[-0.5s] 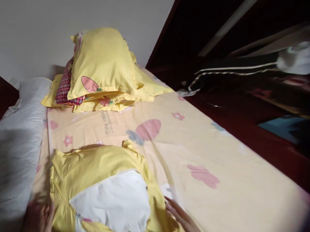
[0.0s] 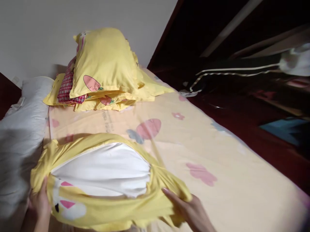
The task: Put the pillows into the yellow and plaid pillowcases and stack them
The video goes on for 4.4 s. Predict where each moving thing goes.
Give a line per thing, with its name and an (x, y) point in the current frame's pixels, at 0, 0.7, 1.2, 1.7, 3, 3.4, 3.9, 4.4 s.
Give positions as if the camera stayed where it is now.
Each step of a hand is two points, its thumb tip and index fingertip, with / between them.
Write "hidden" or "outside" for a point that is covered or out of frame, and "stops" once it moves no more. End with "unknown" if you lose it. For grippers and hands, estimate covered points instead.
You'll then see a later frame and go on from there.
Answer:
white pillow in yellow pillowcase: (107, 182) (108, 189) (102, 188) (104, 190) (104, 188) (104, 192) (108, 192) (109, 188)
right hand: (157, 190)/(157, 190) (151, 223)/(141, 210) (150, 218)/(145, 218) (134, 192)/(130, 194) (131, 189)/(126, 190) (137, 195)/(134, 196) (150, 171)/(143, 162) (154, 197)/(141, 185)

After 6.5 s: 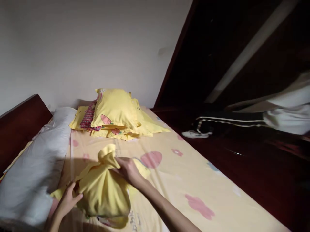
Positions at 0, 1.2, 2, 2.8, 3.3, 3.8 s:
white pillow in yellow pillowcase: (103, 187) (96, 177) (99, 167) (95, 162) (93, 160) (110, 194)
right hand: (110, 160)/(117, 165) (116, 163)/(112, 160) (125, 145)/(125, 144) unknown

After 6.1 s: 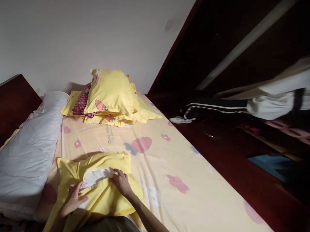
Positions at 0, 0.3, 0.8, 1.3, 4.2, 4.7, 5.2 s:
white pillow in yellow pillowcase: (97, 187) (97, 186) (103, 185) (96, 187) (109, 178) (108, 172) (109, 185)
left hand: (85, 196)/(84, 183) (85, 188)/(87, 188) (87, 193)/(85, 186) (82, 189)/(82, 193) unknown
right hand: (111, 179)/(111, 179) (109, 175)/(108, 177) (117, 182)/(116, 169) (110, 208)/(103, 188) (156, 207)/(156, 209) (140, 187)/(141, 188) (151, 208)/(149, 204)

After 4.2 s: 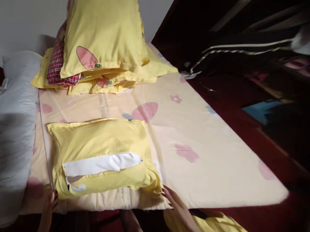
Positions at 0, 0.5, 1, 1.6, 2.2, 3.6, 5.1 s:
white pillow in yellow pillowcase: (103, 158) (101, 156) (103, 168) (101, 168) (103, 172) (96, 183) (97, 184)
right hand: (161, 186)/(158, 184) (142, 167)/(142, 166) (156, 190)/(152, 183) (113, 184)/(107, 177) (135, 199)/(129, 199) (124, 201)/(117, 194) (125, 200)/(124, 185)

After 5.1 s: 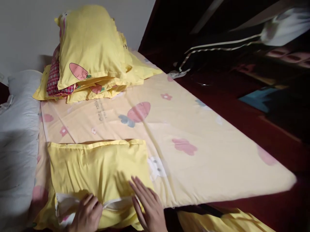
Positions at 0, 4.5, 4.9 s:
white pillow in yellow pillowcase: (99, 184) (107, 163) (111, 170)
left hand: (99, 204)/(100, 211) (92, 161)/(95, 161) (85, 189)/(88, 189)
right hand: (128, 197)/(124, 181) (118, 158)/(114, 156) (128, 180)/(124, 180)

